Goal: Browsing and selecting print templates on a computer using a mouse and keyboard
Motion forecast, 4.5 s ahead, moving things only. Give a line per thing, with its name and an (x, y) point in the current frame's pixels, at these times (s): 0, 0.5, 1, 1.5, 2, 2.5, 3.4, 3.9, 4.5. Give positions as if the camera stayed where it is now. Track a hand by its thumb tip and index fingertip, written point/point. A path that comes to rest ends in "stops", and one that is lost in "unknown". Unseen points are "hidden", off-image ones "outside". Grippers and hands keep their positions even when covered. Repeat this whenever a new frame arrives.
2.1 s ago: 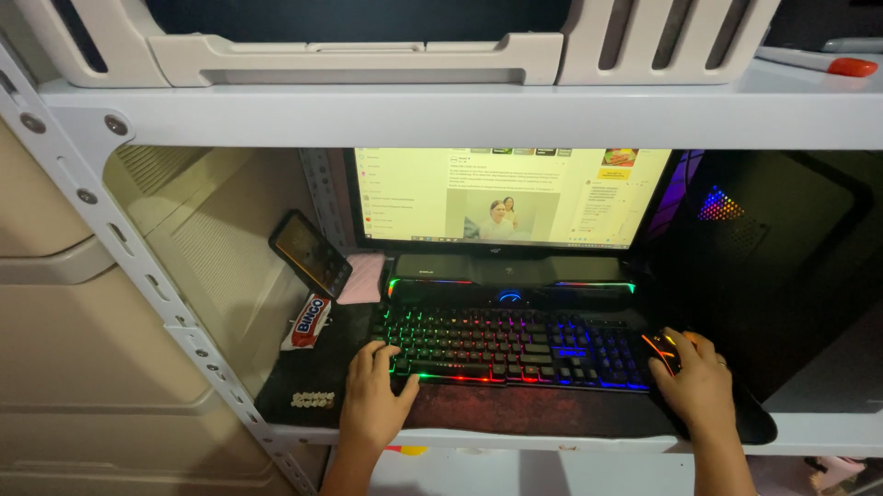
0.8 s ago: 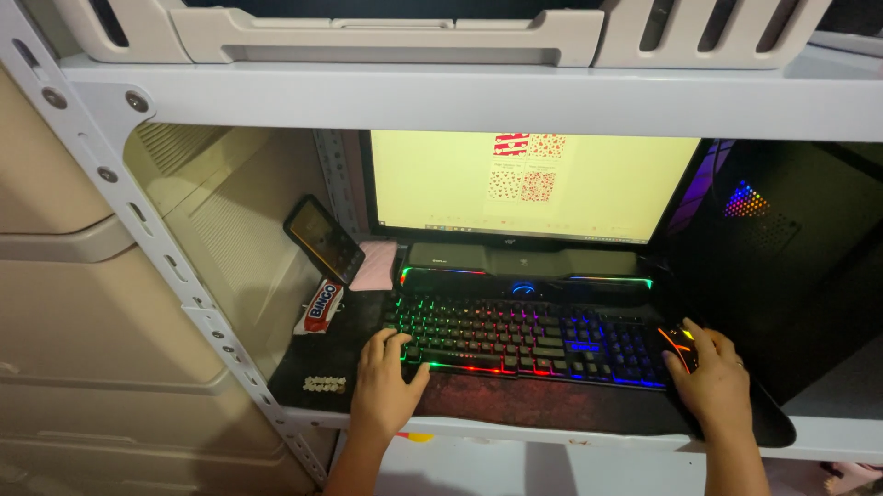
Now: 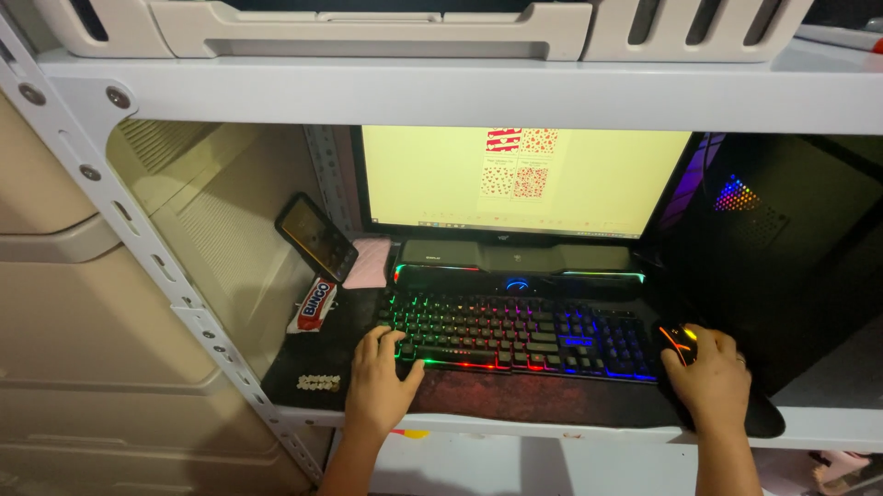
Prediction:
right hand: (669, 353)/(690, 325) (669, 353)/(690, 326) (670, 352)/(688, 323) (672, 352)/(683, 324) (669, 354)/(692, 329) (670, 353)/(691, 325) (663, 349)/(677, 320) (668, 349)/(684, 321) (661, 352)/(670, 321)

